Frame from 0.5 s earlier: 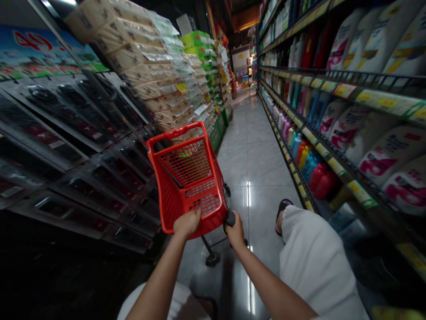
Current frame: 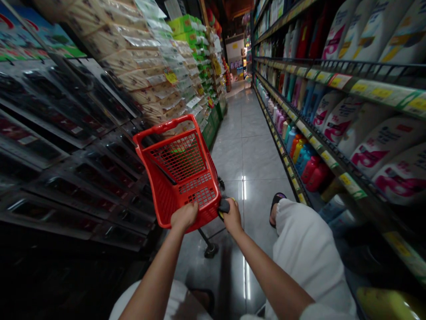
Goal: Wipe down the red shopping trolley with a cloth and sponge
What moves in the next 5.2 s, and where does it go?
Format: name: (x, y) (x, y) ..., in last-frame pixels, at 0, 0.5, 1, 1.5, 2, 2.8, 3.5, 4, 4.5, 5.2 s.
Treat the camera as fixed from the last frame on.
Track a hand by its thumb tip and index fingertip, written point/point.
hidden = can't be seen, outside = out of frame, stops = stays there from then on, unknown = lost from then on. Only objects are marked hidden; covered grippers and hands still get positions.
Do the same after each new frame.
red shopping trolley: (180, 174) (180, 175) (179, 175) (182, 178) (174, 182) (160, 189) (169, 181) (168, 181) (167, 181) (166, 185)
grey cloth and yellow sponge: (224, 207) (225, 198) (215, 196) (233, 189) (228, 198) (228, 193) (233, 184) (229, 195) (226, 207) (230, 199)
left hand: (196, 204)/(195, 211) (197, 205)/(197, 211) (191, 210)/(186, 217) (214, 211)/(209, 214) (221, 215)/(210, 219) (220, 221)/(210, 213) (215, 213)/(212, 213) (218, 205)/(212, 216) (218, 199)/(214, 206) (202, 223)/(199, 232)
right hand: (224, 214)/(223, 204) (224, 209)/(220, 193) (221, 205)/(211, 192) (239, 196)/(229, 186) (233, 206)/(223, 192) (229, 201)/(224, 190) (232, 189)/(227, 182) (227, 201)/(226, 186) (224, 212)/(222, 198) (228, 194)/(227, 193)

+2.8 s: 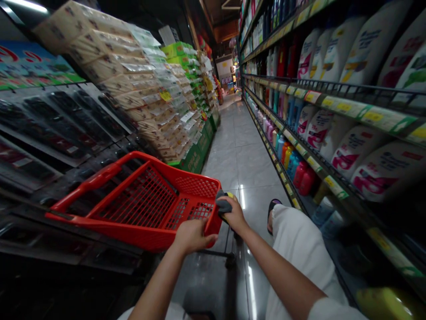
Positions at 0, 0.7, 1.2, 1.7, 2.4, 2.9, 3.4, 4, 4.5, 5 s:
red shopping trolley: (156, 203) (165, 195) (164, 194) (163, 194) (162, 199) (160, 205) (166, 204) (170, 201) (171, 195) (170, 192)
grey cloth and yellow sponge: (224, 203) (228, 193) (224, 205) (222, 217) (226, 209) (226, 208) (225, 202) (235, 204) (232, 188) (234, 181)
left hand: (216, 231)/(207, 224) (211, 223)/(209, 224) (213, 215)/(208, 227) (213, 209)/(211, 217) (198, 235)/(196, 244) (192, 246)/(189, 258) (200, 250)/(197, 259) (209, 239)/(206, 247) (216, 221)/(213, 228) (226, 199)/(222, 209)
right hand: (225, 211)/(219, 200) (228, 199)/(222, 191) (223, 211)/(222, 196) (220, 222)/(218, 208) (224, 204)/(223, 203) (222, 211)/(219, 199) (222, 202)/(217, 198) (233, 205)/(228, 198) (231, 193)/(226, 183) (231, 187)/(232, 174)

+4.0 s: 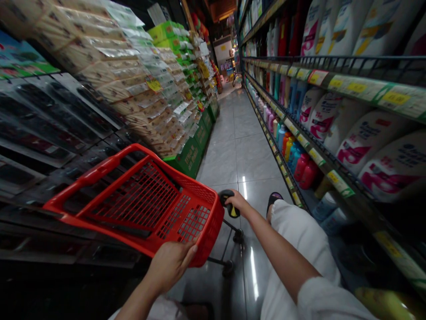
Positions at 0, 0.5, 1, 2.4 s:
red shopping trolley: (154, 204) (155, 198) (154, 194) (149, 194)
grey cloth and yellow sponge: (229, 202) (226, 185) (228, 178) (222, 203)
left hand: (196, 245)/(195, 250) (205, 224)/(204, 229) (217, 199)/(214, 209) (215, 184)/(213, 194)
right hand: (226, 203)/(221, 196) (224, 191)/(220, 180) (225, 185)/(225, 170) (223, 205)/(222, 188)

